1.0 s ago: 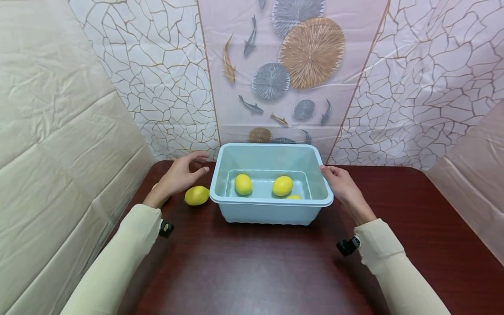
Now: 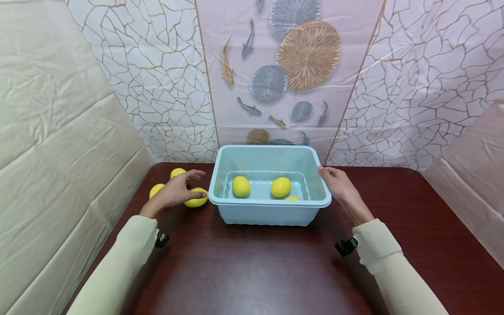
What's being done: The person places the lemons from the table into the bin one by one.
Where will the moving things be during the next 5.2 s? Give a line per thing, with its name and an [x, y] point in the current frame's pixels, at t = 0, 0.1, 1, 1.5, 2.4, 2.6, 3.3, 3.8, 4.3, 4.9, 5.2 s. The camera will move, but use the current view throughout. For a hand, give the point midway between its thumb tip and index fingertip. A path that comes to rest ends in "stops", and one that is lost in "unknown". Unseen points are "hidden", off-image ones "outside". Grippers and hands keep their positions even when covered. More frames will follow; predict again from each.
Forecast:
yellow lemon: [196, 198] [196, 198] [197, 196] [197, 197] [197, 186] [196, 183] [194, 178] [193, 170] [195, 162] [199, 155] [202, 153]
left hand: [211, 183] [210, 185] [209, 195] [209, 196] [208, 187] [208, 183] [205, 177] [204, 169] [207, 161] [211, 154] [216, 152]

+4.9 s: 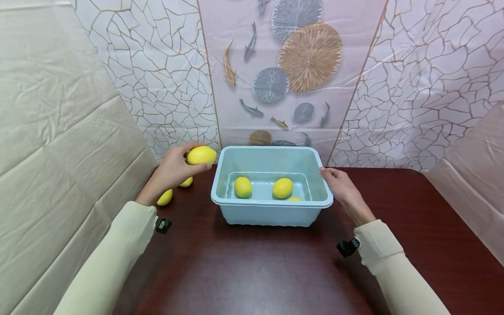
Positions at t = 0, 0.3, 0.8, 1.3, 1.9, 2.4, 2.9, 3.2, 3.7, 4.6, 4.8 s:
yellow lemon: [202, 156] [205, 154] [214, 152] [223, 152] [234, 155] [242, 160] [246, 164] [248, 169] [247, 173] [251, 174] [251, 174]
left hand: [213, 155] [218, 153] [227, 152] [235, 153] [245, 155] [253, 159] [257, 165] [258, 170] [258, 175] stops

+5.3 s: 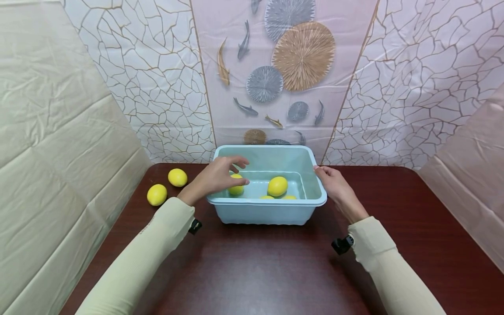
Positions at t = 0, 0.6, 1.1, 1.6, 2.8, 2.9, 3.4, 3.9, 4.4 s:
left hand: [254, 173] [253, 170] [245, 167] [236, 165] [214, 160] [212, 160] [202, 162] [195, 166] [193, 170]

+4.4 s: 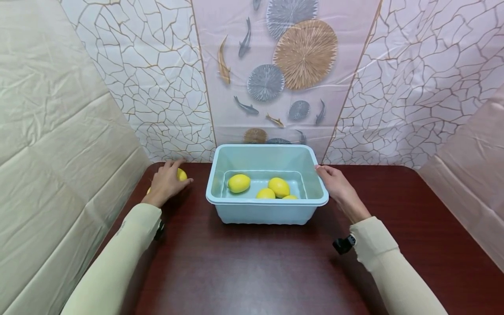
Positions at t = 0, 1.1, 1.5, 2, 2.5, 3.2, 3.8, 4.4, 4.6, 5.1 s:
yellow lemon: [180, 176] [182, 177] [181, 178] [180, 176] [183, 173] [188, 169] [192, 166] [198, 164] [201, 163] [209, 164]
left hand: [193, 169] [191, 176] [191, 177] [190, 174] [195, 171] [201, 168] [204, 163] [211, 162] [213, 162] [221, 163]

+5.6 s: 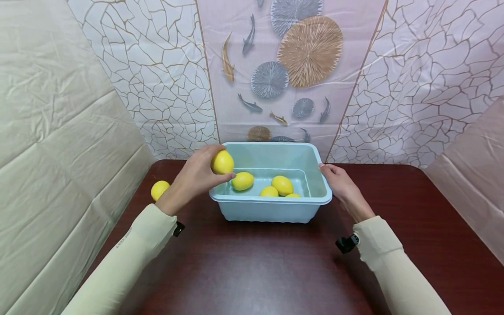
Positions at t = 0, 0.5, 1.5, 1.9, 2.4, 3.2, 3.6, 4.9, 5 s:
yellow lemon: [222, 163] [231, 162] [241, 165] [242, 167] [241, 165] [241, 163] [242, 166] [250, 193] [250, 193]
left hand: [235, 162] [242, 162] [252, 165] [253, 168] [252, 166] [252, 163] [253, 162] [235, 152] [232, 151]

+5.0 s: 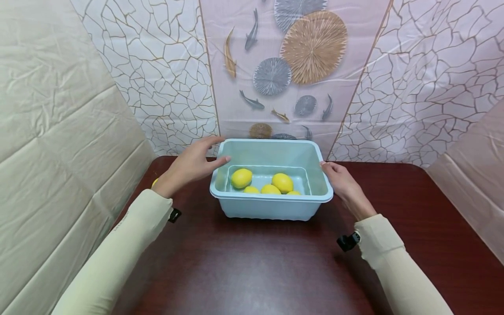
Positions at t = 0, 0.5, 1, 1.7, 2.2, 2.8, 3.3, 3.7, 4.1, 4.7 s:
yellow lemon: [154, 183] [154, 183] [154, 183] [154, 183] [160, 188] [159, 187] [161, 185] [163, 184] [164, 182] [170, 175]
left hand: [233, 149] [213, 149] [197, 157] [176, 170] [170, 180] [170, 181] [173, 182] [174, 181] [176, 179] [183, 171]

